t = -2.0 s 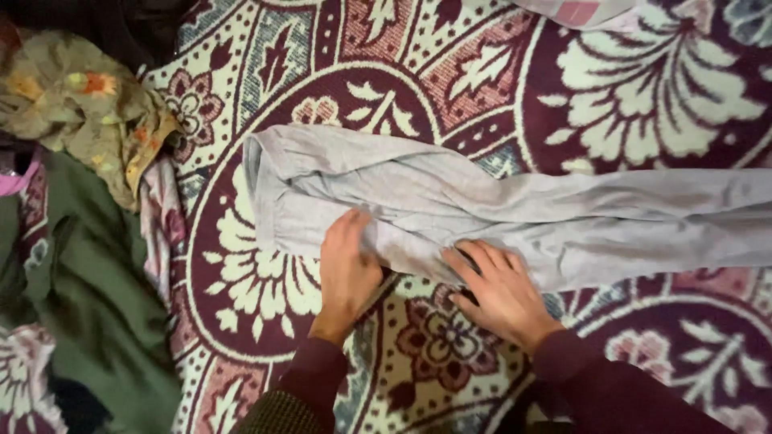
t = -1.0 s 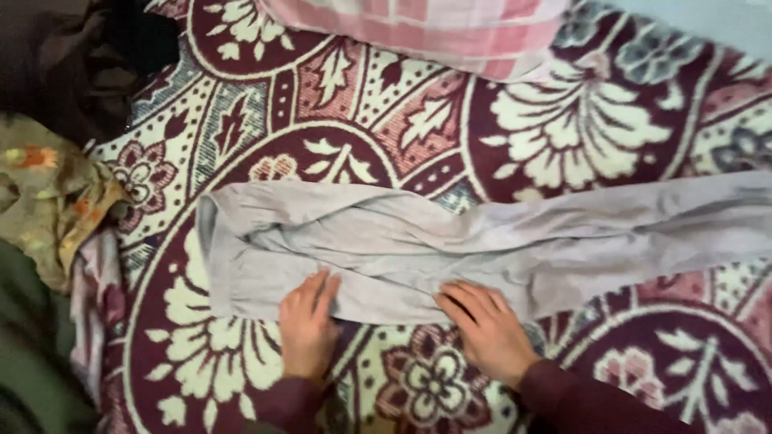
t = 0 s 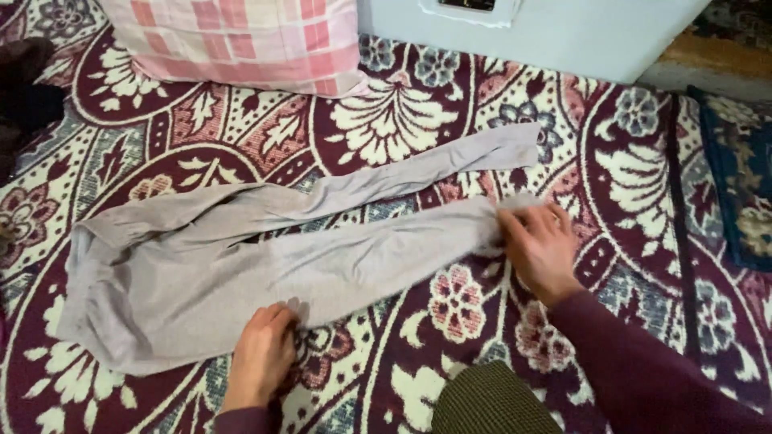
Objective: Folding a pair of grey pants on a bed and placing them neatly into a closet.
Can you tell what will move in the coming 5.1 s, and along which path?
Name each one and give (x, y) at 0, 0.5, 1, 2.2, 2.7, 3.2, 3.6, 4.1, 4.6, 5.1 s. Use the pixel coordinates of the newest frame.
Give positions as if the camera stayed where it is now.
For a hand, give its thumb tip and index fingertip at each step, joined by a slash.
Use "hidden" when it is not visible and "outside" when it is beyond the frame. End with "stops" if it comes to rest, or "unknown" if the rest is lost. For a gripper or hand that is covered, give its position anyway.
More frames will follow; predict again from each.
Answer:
light grey pants: (289, 268) (293, 286) (299, 286) (324, 285) (309, 277) (323, 297) (296, 293) (273, 267) (300, 272) (288, 299)
left hand: (286, 329)/(294, 322) (300, 353)/(300, 348) (337, 339)/(340, 331) (292, 254)/(290, 236) (330, 336)/(337, 329) (251, 295)/(252, 287) (154, 329)/(142, 353) (164, 304)/(148, 291) (204, 282)/(190, 258) (332, 308)/(339, 282)
right hand: (501, 234)/(499, 208) (577, 248)/(570, 247) (578, 290)/(574, 272) (627, 249)/(618, 218) (581, 238)/(580, 238) (425, 253)/(430, 226) (266, 262)/(277, 238) (224, 331)/(220, 287) (227, 335)/(221, 276) (418, 343)/(415, 330)

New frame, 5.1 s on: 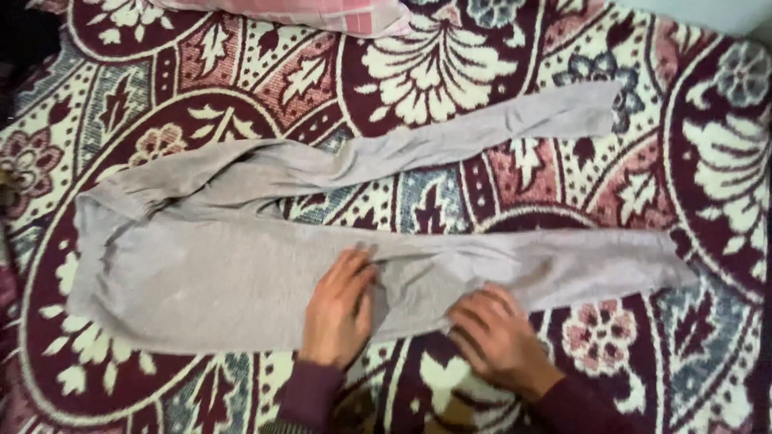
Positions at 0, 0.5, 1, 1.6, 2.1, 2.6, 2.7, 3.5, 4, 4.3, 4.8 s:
light grey pants: (308, 277) (309, 275) (316, 257) (299, 267) (287, 263) (318, 251) (318, 248) (300, 264) (321, 269) (323, 264) (335, 286)
left hand: (356, 289)/(364, 261) (384, 296)/(375, 261) (261, 174)/(251, 151) (204, 198)/(203, 182) (150, 252)/(168, 245) (175, 268)/(174, 259) (239, 256)/(240, 255) (182, 249)/(181, 240) (231, 298)/(232, 304) (252, 290)/(243, 280) (224, 325)/(206, 320)
right hand: (447, 333)/(445, 319) (435, 302)/(434, 266) (481, 156)/(489, 116) (455, 196)/(462, 162) (324, 240)/(302, 225) (378, 206)/(359, 188) (384, 209)/(368, 196) (617, 60)/(616, 56) (651, 274)/(639, 273) (620, 265)/(616, 262) (626, 271)/(620, 298)

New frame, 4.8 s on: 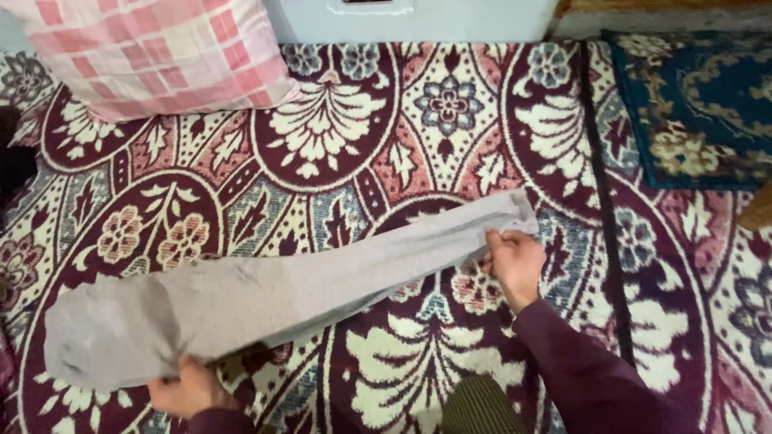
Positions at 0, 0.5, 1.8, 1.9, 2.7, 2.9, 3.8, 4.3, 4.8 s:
left hand: (189, 358)/(173, 358) (203, 338)/(203, 328) (229, 300)/(200, 290) (230, 300)/(198, 291) (302, 282)/(277, 261) (303, 280)/(280, 259) (332, 281)/(330, 259) (333, 256)/(333, 246) (327, 256)/(329, 251)
right hand: (487, 233)/(487, 254) (496, 225)/(498, 223) (263, 251)/(268, 254) (279, 241)/(272, 241) (309, 233)/(324, 235) (345, 246)/(350, 240) (420, 272)/(417, 261) (470, 238)/(463, 219) (482, 220)/(478, 218)

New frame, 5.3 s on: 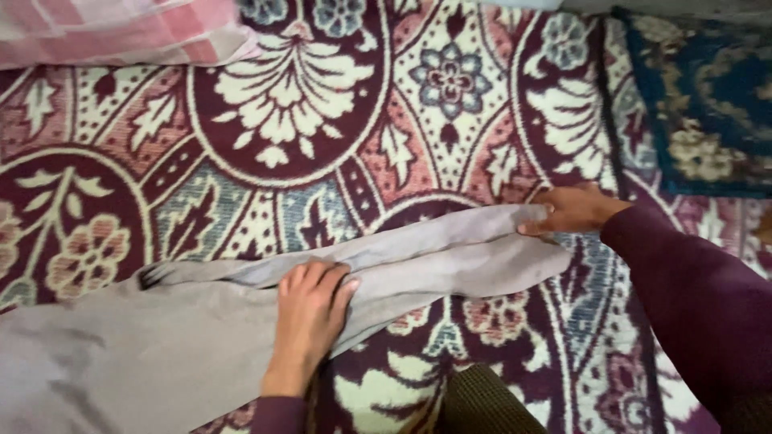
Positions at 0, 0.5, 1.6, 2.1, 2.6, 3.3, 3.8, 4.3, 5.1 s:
light grey pants: (217, 344) (214, 338) (199, 341) (206, 339) (213, 344) (226, 314) (225, 305) (222, 306) (205, 300)
left hand: (357, 285)/(348, 270) (345, 298)/(341, 282) (313, 308)/(313, 287) (324, 278)/(325, 279) (320, 343)/(320, 327) (122, 354)/(82, 341) outside outside (17, 381)/outside
right hand: (516, 227)/(519, 209) (523, 241)/(541, 232) (505, 254)/(506, 242) (497, 198)/(491, 198) (485, 275)/(480, 258) (138, 363)/(123, 339) (109, 368)/(81, 324) (101, 408)/(63, 326) (99, 381)/(69, 312)

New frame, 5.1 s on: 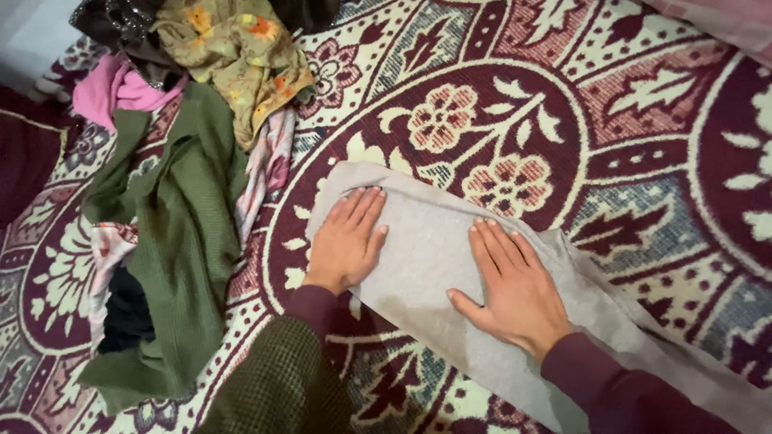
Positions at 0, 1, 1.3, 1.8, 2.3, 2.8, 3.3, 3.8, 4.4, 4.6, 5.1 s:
light grey pants: (573, 316) (580, 355) (584, 352) (590, 364) (581, 356) (588, 363) (565, 355) (605, 389) (571, 354) (559, 348) (557, 337)
left hand: (394, 236)/(395, 202) (491, 278)/(492, 230) (491, 282)/(493, 232) (488, 281)/(492, 231) (476, 271)/(480, 227) (674, 417)/(682, 364) outside/(699, 356) outside (733, 409)/(719, 371) outside/(719, 423) (732, 412)/(719, 402)
right hand: (450, 296)/(472, 231) (548, 235)/(547, 238) (576, 222)/(569, 235) (585, 239)/(589, 246) (624, 350)/(653, 303) outside outside outside outside outside outside

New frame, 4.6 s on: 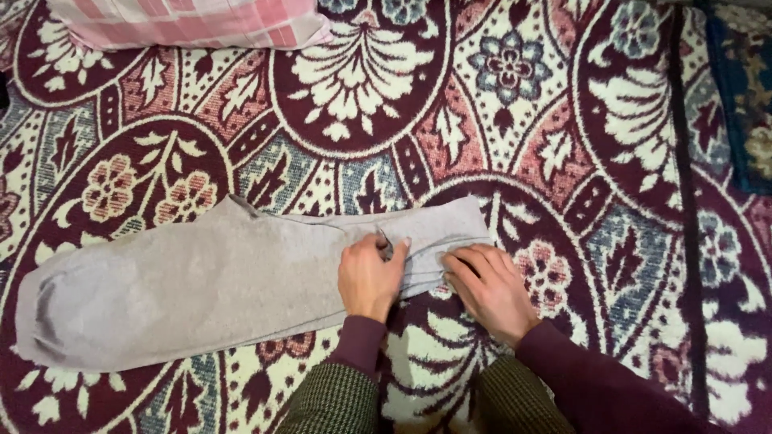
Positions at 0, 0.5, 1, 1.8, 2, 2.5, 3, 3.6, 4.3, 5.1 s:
left hand: (411, 244)/(388, 251) (388, 240)/(387, 240) (393, 231)/(382, 212) (461, 249)/(460, 214) (468, 247)/(466, 213) (480, 232)/(486, 212) (478, 230)/(479, 206) (439, 226)/(426, 198) (345, 258)/(339, 244) (352, 227)/(367, 213)
right hand: (446, 275)/(445, 259) (439, 280)/(436, 276) (477, 270)/(480, 249) (484, 281)/(487, 274) (486, 272)/(486, 268) (488, 261)/(488, 266) (491, 268)/(497, 280) (450, 246)/(454, 214) (460, 229)/(475, 225) (392, 251)/(398, 234)

